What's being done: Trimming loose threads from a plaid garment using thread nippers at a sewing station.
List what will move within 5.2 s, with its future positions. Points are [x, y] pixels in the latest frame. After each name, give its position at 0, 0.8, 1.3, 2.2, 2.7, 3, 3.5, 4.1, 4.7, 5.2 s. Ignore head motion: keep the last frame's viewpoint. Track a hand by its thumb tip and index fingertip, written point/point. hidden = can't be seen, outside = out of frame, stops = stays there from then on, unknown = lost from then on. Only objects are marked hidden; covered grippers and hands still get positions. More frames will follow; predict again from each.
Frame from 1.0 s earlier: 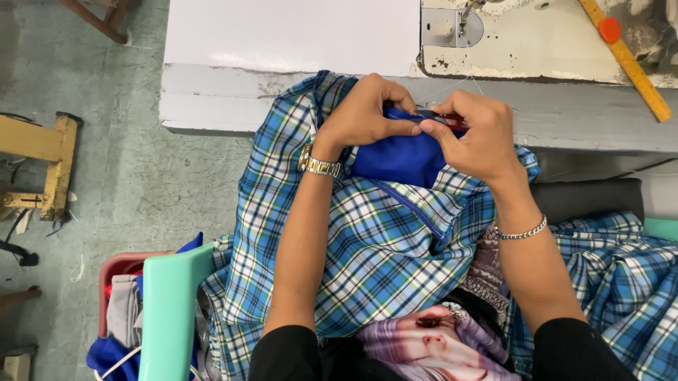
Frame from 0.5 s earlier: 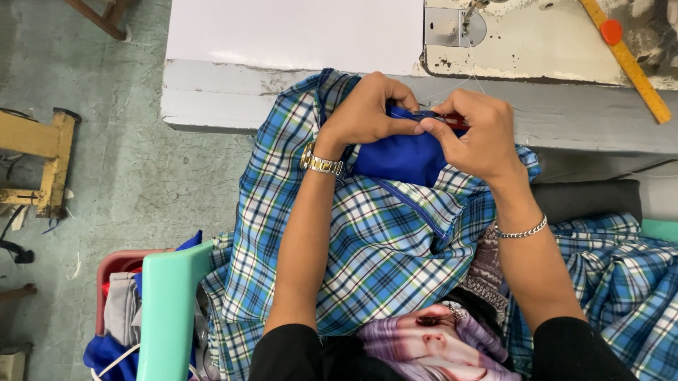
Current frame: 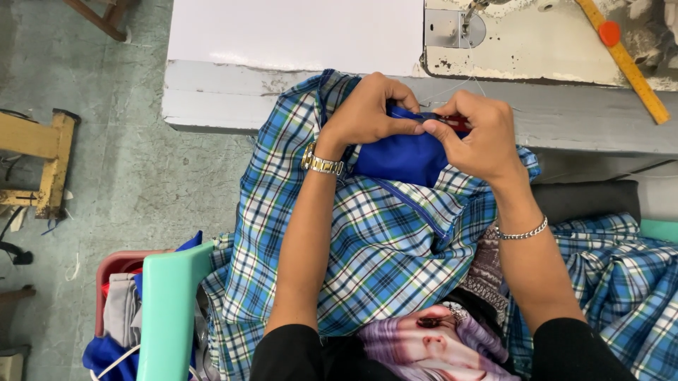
red-handled thread nippers: [451, 122] [448, 122] [447, 120] [451, 117] [434, 108] [433, 108] [432, 110] [425, 109] [421, 108] [451, 91]
left hand: [429, 130]/[423, 118] [426, 125]/[412, 125] [421, 122]/[410, 123] [407, 115]/[395, 115] [401, 110]/[402, 113] [399, 111]/[401, 114] [400, 113]/[398, 115] [401, 113]/[392, 117] stops
right hand: [421, 122]/[439, 119] [419, 120]/[440, 124] [418, 118]/[440, 124] [428, 116]/[442, 120] [407, 110]/[421, 107] [403, 107]/[418, 108] [401, 106]/[418, 112] [393, 108]/[413, 108] [391, 103]/[410, 109] [425, 89]/[434, 88]

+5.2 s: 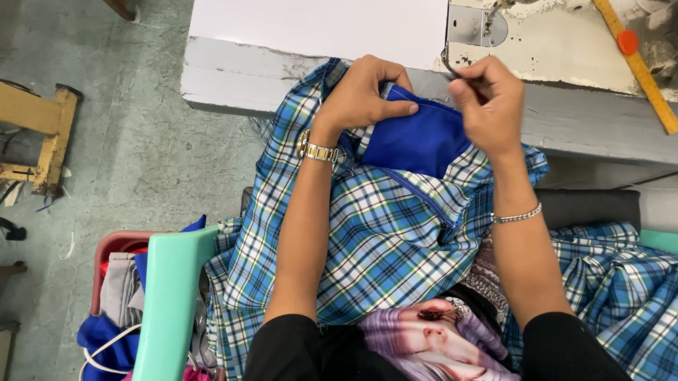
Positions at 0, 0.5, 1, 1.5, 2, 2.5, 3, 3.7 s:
red-handled thread nippers: [472, 86] [505, 89] [481, 116] [476, 119] [479, 120] [476, 118] stops
left hand: [421, 106]/[411, 106] [435, 107]/[419, 111] [437, 113]/[432, 117] [437, 112]/[433, 115] [438, 113]/[433, 114] [437, 113]/[432, 117] stops
right hand: [447, 82]/[455, 82] [493, 79]/[484, 79] [458, 114]/[466, 116] [451, 116]/[460, 120] [452, 116]/[460, 120] [447, 114]/[456, 121] [444, 112]/[452, 117] [444, 105]/[455, 114]

